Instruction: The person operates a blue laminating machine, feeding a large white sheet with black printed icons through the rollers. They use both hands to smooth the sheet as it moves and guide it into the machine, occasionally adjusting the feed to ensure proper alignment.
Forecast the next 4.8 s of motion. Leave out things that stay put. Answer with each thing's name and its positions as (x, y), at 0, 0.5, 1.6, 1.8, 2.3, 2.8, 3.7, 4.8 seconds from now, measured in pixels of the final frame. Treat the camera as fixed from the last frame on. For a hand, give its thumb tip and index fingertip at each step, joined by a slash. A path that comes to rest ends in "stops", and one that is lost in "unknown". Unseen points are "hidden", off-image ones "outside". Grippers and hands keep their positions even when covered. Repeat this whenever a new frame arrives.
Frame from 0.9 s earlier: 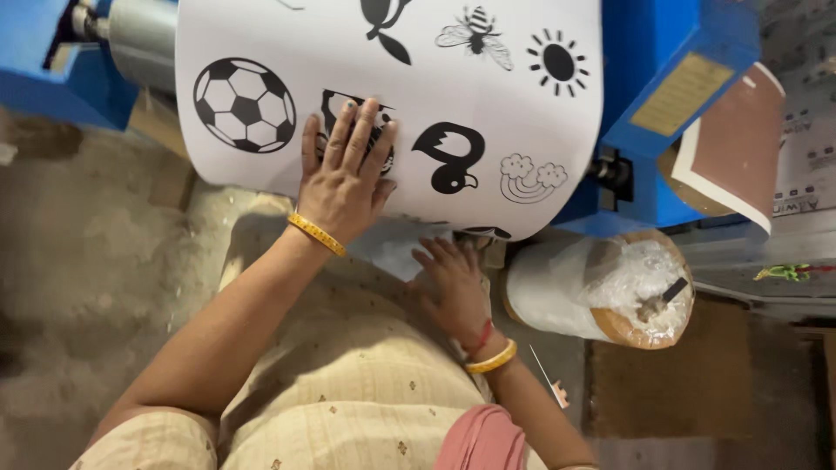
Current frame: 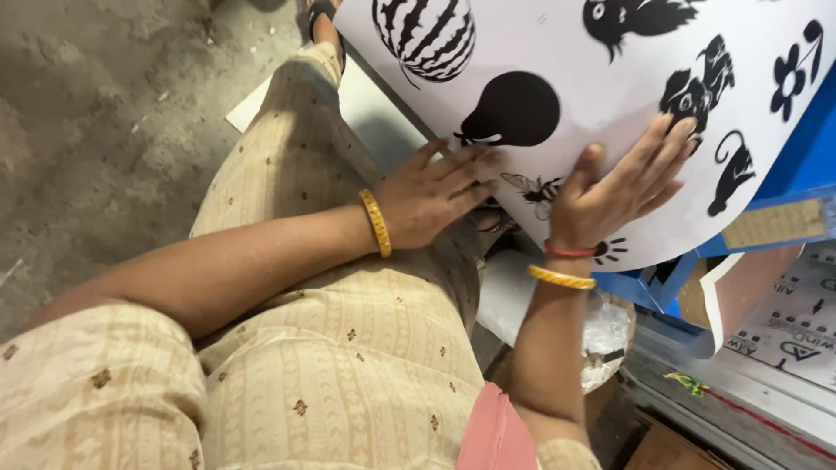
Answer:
large white sheet with black printed icons: (594, 104) (618, 127) (598, 86) (592, 94) (582, 111) (564, 93) (596, 80) (648, 62)
left hand: (460, 208)/(499, 180) (604, 118)/(656, 53) (450, 225)/(464, 193) (477, 227)/(497, 203) (583, 107)/(629, 28) (482, 180)/(532, 123) (566, 108)/(609, 34) (451, 193)/(485, 159)
right hand: (597, 147)/(666, 117) (466, 216)/(525, 191) (626, 143)/(684, 115) (563, 177)/(640, 154) (457, 231)/(505, 198) (576, 177)/(644, 142) (467, 240)/(515, 204) (524, 186)/(589, 167)

